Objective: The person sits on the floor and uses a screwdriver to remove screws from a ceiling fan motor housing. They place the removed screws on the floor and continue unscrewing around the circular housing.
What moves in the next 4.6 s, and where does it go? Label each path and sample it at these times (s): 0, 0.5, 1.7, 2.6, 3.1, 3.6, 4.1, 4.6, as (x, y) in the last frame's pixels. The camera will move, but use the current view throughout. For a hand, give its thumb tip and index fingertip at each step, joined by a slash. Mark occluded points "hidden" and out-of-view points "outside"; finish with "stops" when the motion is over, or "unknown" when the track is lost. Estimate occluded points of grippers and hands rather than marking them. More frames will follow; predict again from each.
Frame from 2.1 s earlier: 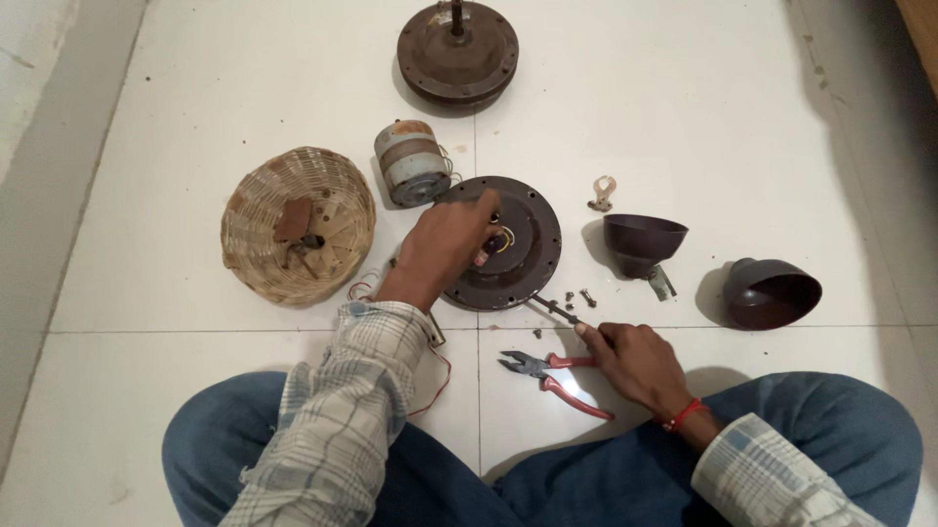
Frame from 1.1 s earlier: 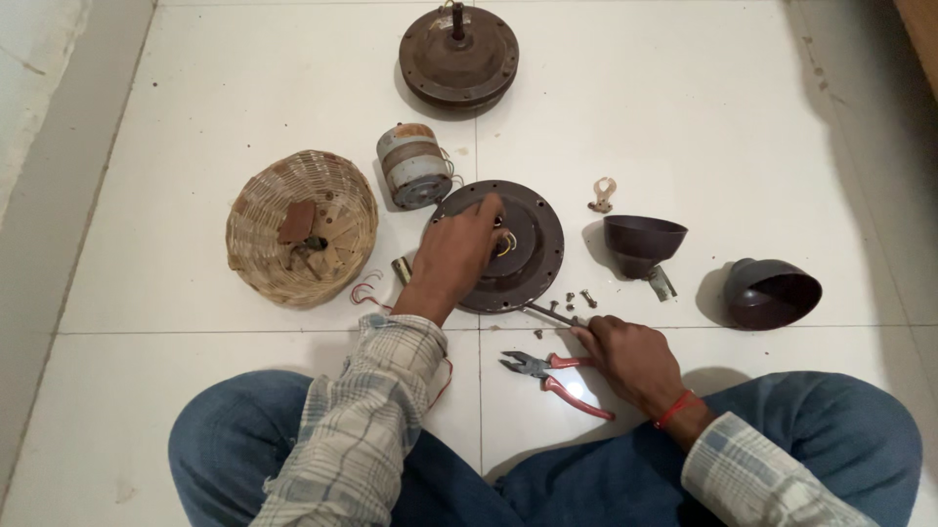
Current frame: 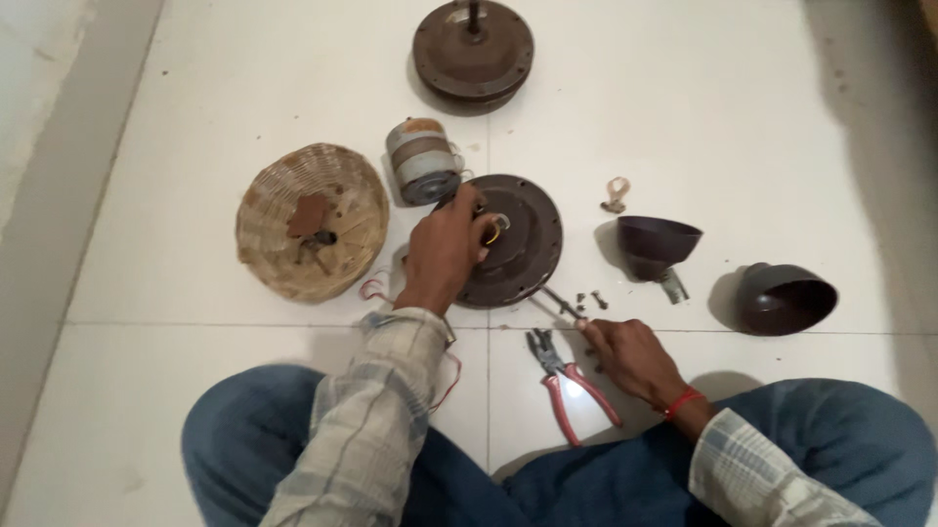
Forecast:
long screwdriver with dark handle: (585, 324) (567, 345) (620, 309) (610, 311) (607, 306) stops
left hand: (493, 216)/(474, 204) (502, 226)/(482, 212) (502, 221)/(485, 217) (503, 223)/(483, 223) (483, 233)/(431, 201) (467, 238)/(426, 224) (473, 251)/(427, 235) (494, 273)/(431, 229)
right hand: (582, 321)/(590, 348) (568, 337)/(594, 380) (625, 321)/(627, 310) (613, 316)/(618, 327) (609, 311)/(617, 325) (605, 301)/(617, 333) (610, 299)/(629, 333) (608, 300)/(615, 340)

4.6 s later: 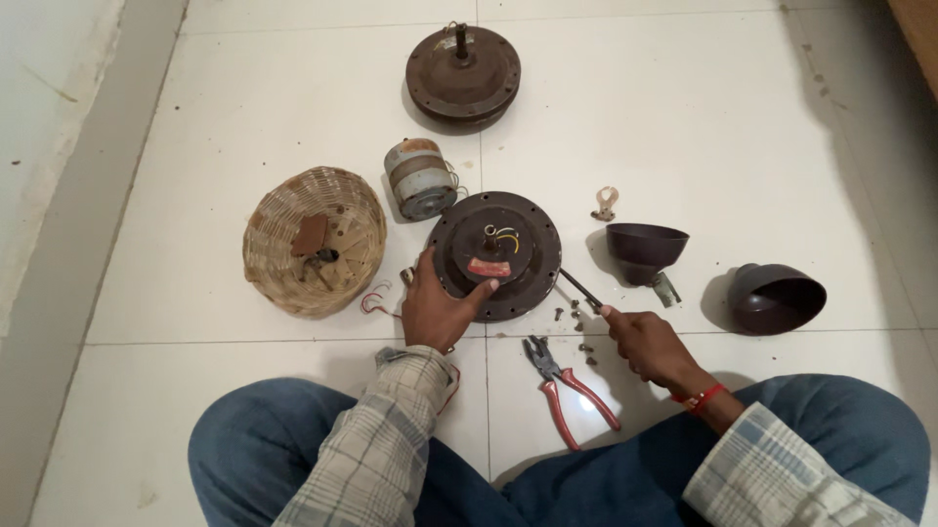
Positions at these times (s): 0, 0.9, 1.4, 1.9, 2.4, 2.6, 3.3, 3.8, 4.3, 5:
long screwdriver with dark handle: (604, 310) (605, 319) (612, 312) (622, 314) (612, 359) (599, 367) (592, 373) (593, 367) (596, 352) (594, 353)
left hand: (494, 284)/(431, 244) (503, 279)/(442, 252) (521, 313)/(447, 253) (507, 324)/(443, 254) (508, 322)/(441, 253) (511, 322)/(441, 252) (514, 320)/(447, 253) stops
right hand: (607, 307)/(616, 346) (603, 317)/(591, 329) (613, 306)/(610, 320) (624, 318)/(618, 339) (619, 365)/(617, 396) (602, 370)/(599, 402) (594, 374)/(592, 407) (596, 369)/(594, 404) (594, 357)/(603, 385) (582, 358)/(604, 371)

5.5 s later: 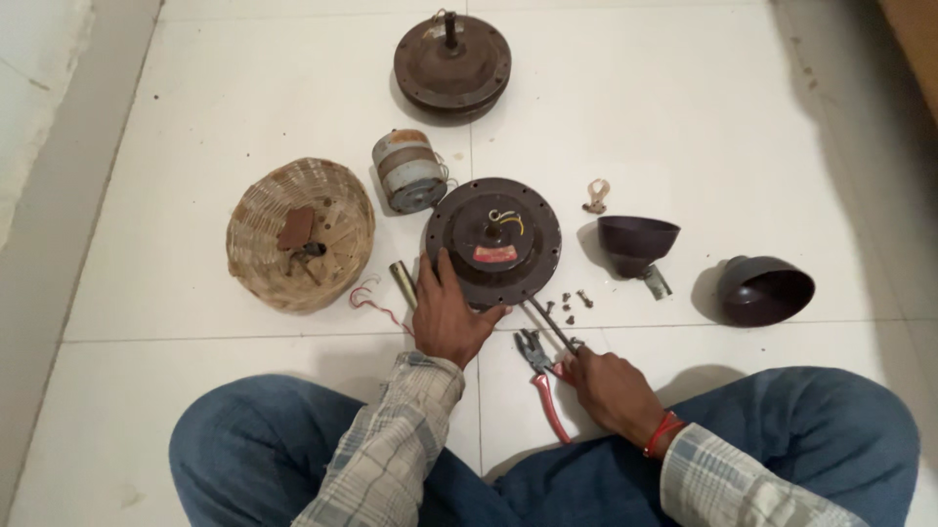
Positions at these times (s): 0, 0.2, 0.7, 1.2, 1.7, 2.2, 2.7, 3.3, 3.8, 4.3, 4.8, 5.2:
long screwdriver with dark handle: (573, 350) (575, 347) (588, 340) (576, 339) (586, 335) (579, 330) (571, 340) (584, 334) (574, 339) (568, 339) (585, 329) (580, 317)
right hand: (566, 362)/(582, 368) (569, 361)/(587, 366) (580, 346)/(599, 351) (570, 334)/(590, 381) (577, 339)/(588, 343) (575, 331)/(581, 344) (557, 336)/(562, 362) (577, 340)/(588, 337) (572, 336)/(581, 374) (568, 334)/(576, 369) (579, 324)/(588, 345) (578, 324)/(593, 329)

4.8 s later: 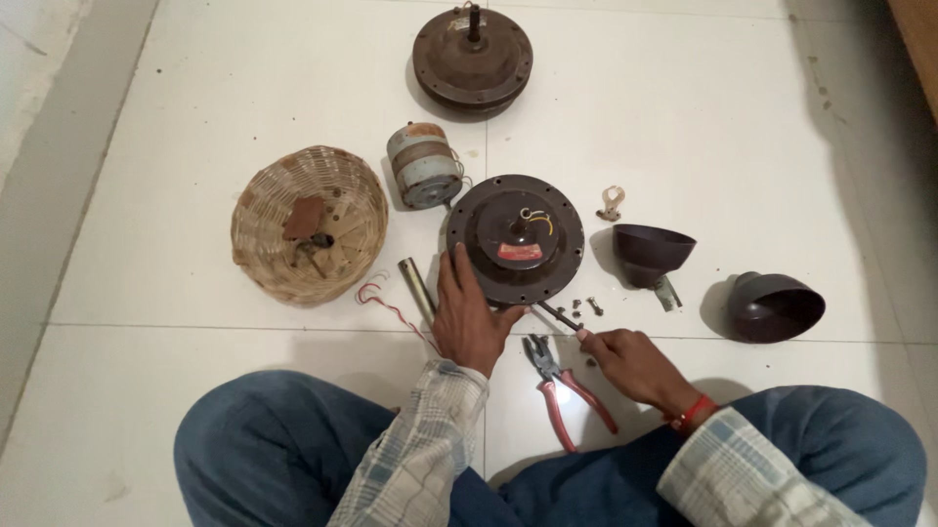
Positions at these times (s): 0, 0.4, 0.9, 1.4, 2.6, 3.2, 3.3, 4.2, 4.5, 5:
long screwdriver with dark handle: (585, 335) (581, 322) (566, 319) (567, 316) (591, 329) (588, 318) (589, 317) (594, 323) (591, 323) (586, 324)
right hand: (580, 330)/(586, 351) (580, 330)/(593, 336) (557, 315)/(582, 352) (553, 313)/(581, 333) (586, 333)/(596, 339) (579, 325)/(600, 327) (579, 323)/(603, 326) (623, 350)/(598, 307) (627, 353)/(601, 311) (608, 346)/(604, 328)

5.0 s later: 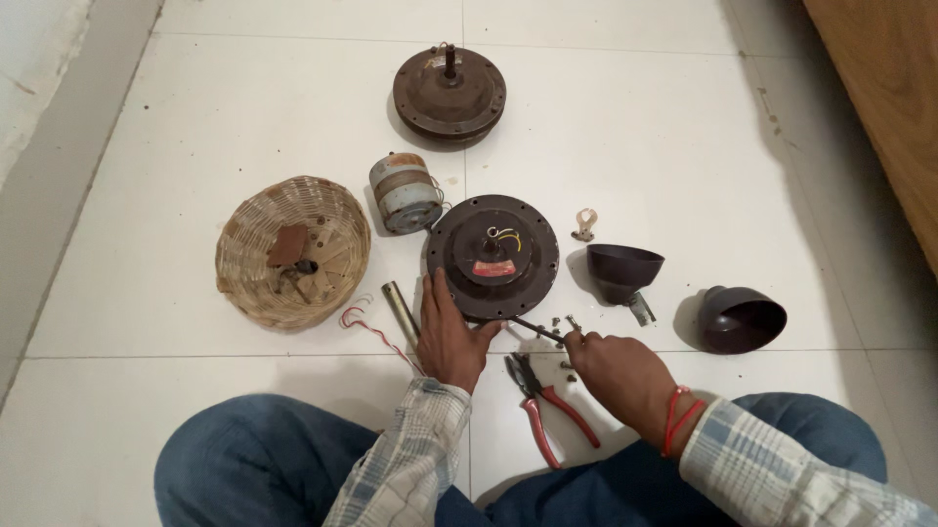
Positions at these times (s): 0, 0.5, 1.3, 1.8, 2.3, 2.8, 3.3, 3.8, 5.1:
long screwdriver with dark handle: (569, 343) (576, 349) (593, 355) (600, 353) (605, 349) (621, 351) (610, 353) (592, 359) (574, 364)
left hand: (504, 327)/(437, 270) (502, 327)/(479, 264) (492, 297)/(440, 258) (498, 304)/(445, 264) (496, 298)/(448, 268) (496, 276)/(448, 229) (473, 279)/(426, 248) (479, 284)/(428, 268) (526, 264)/(511, 242)
right hand: (591, 364)/(585, 346) (581, 373)/(579, 352) (590, 360)/(610, 379) (588, 369)/(619, 373) (607, 376)/(628, 365) (615, 357)/(624, 356) (614, 359)/(611, 348) (593, 359)/(592, 382) (579, 358)/(577, 391)

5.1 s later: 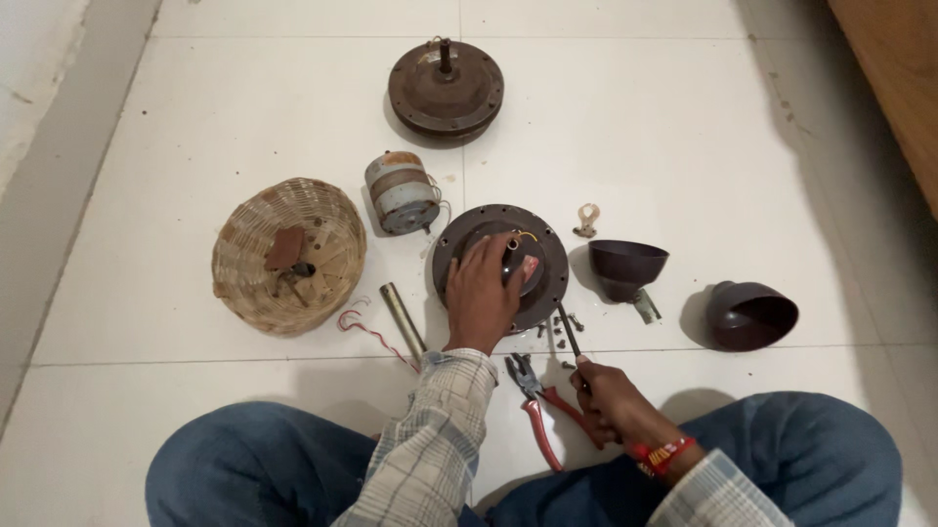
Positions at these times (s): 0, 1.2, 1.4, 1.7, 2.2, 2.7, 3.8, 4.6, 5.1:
long screwdriver with dark handle: (580, 362) (601, 349) (606, 348) (634, 320) (614, 345) (606, 349) (638, 377) (622, 346) (614, 390)
left hand: (528, 262)/(513, 239) (527, 251)/(525, 236) (529, 254)/(525, 241) (518, 256)/(511, 243) (548, 322)/(506, 242) (535, 326)/(502, 248) (538, 303)/(507, 244) (494, 303)/(445, 259) (483, 292)/(442, 266)
right hand: (586, 355)/(583, 390) (604, 349)/(624, 385) (606, 345)/(627, 386) (635, 330)/(656, 324) (641, 359)/(645, 351) (628, 359)/(632, 355) (644, 391)/(648, 389) (620, 354)/(624, 353) (613, 400)/(608, 413)

